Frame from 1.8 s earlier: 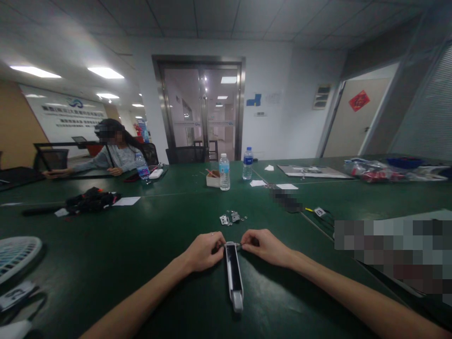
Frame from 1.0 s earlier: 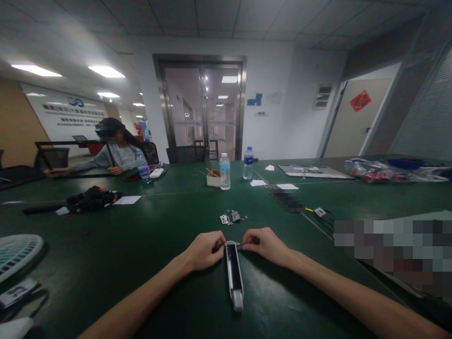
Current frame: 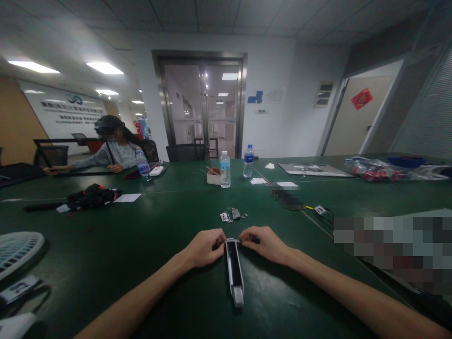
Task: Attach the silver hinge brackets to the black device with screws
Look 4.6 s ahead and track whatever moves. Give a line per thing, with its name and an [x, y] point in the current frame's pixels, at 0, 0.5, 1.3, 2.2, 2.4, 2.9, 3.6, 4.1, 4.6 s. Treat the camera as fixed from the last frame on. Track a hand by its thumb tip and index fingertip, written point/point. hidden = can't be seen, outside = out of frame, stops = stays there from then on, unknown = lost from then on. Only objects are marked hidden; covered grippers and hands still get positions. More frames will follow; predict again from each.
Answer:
silver hinge bracket: [236, 213] [236, 213] [236, 213] [236, 213] [236, 213] [235, 213] [247, 204] stops
right hand: [244, 244]/[240, 241] [240, 245]/[237, 241] [240, 244]/[239, 243] [247, 215]/[245, 215] [249, 216]/[248, 216] [241, 218]/[236, 208] [246, 209]/[244, 204] [243, 213]/[240, 215] [245, 239]/[242, 242]

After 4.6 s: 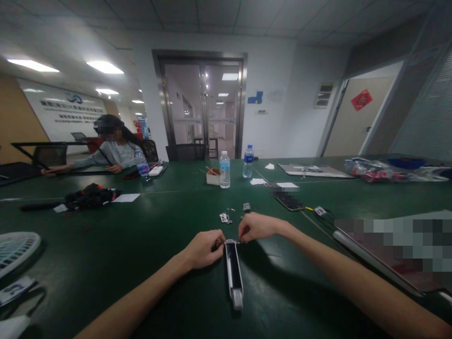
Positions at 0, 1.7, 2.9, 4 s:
right hand: [245, 240]/[242, 242] outside outside/[444, 279] [302, 239]/[300, 228]

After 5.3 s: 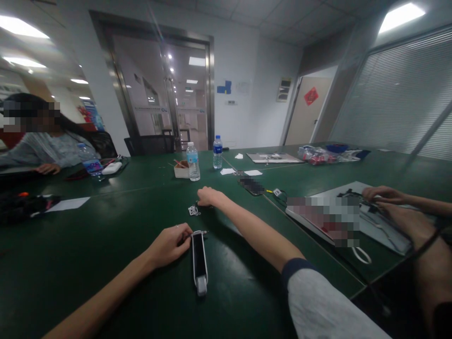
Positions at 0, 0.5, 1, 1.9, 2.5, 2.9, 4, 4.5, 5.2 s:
black device with silver frame: [199, 261] [199, 261] [200, 261] [195, 257] [190, 252] [190, 251] [199, 257] stops
left hand: [191, 240]/[194, 239] [192, 239]/[193, 239] [191, 239]/[193, 239] [188, 238]/[187, 240] [183, 232]/[184, 236] [182, 231]/[183, 236] [186, 239]/[188, 239] stops
right hand: [199, 204]/[201, 199] [208, 220]/[207, 222] [210, 231]/[208, 232] [197, 221]/[196, 224] [183, 211]/[182, 215] [183, 209]/[182, 212] [210, 229]/[205, 230] [207, 229]/[203, 232] [205, 234]/[202, 230]

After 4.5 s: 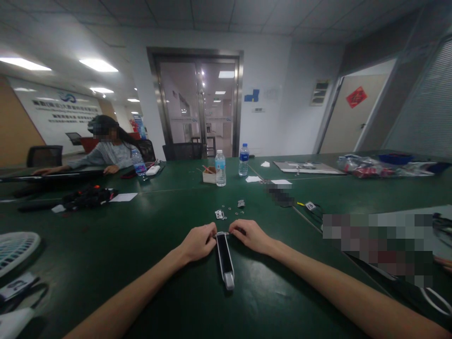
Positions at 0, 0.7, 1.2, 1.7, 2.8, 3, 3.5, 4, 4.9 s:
right hand: [233, 231]/[230, 233] [232, 236]/[229, 232] [232, 236]/[229, 234] [230, 237]/[229, 235] [235, 235]/[233, 233] [235, 233]/[234, 231] [223, 239]/[222, 238] [225, 237]/[224, 236] [236, 228]/[233, 224]

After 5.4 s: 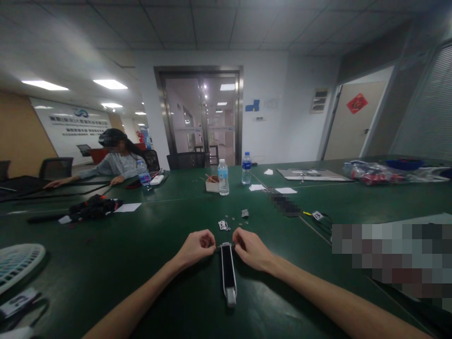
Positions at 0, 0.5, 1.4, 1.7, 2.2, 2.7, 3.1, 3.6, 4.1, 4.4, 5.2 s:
left hand: [216, 248]/[215, 246] [220, 250]/[220, 248] [220, 251]/[219, 249] [220, 250]/[219, 249] [220, 250]/[219, 248] [220, 250]/[217, 243] [215, 240]/[210, 236] [215, 239]/[214, 237] [214, 239]/[215, 238] [210, 241]/[210, 244] [214, 245]/[215, 248]
right hand: [239, 245]/[236, 244] [237, 246]/[233, 246] [228, 216]/[224, 217] [229, 217]/[227, 217] [227, 219]/[228, 217] [224, 235]/[221, 236] [216, 237]/[212, 234] [215, 237]/[213, 233] [215, 238]/[215, 234] [231, 243]/[232, 241] [239, 248]/[240, 251]

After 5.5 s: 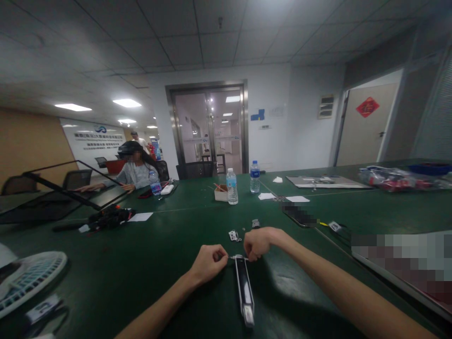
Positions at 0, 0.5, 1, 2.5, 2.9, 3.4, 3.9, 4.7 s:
left hand: [228, 257]/[229, 261] [230, 260]/[230, 260] [232, 259]/[231, 258] [232, 262]/[232, 261] [233, 263]/[231, 260] [229, 253]/[226, 250] [228, 256]/[228, 254] [229, 262]/[229, 259]
right hand: [253, 262]/[256, 264] [253, 261]/[255, 264] [254, 263]/[253, 263] [263, 235]/[258, 233] [261, 238]/[259, 238] [231, 252]/[228, 250] [233, 249]/[231, 244] [253, 262]/[252, 263]

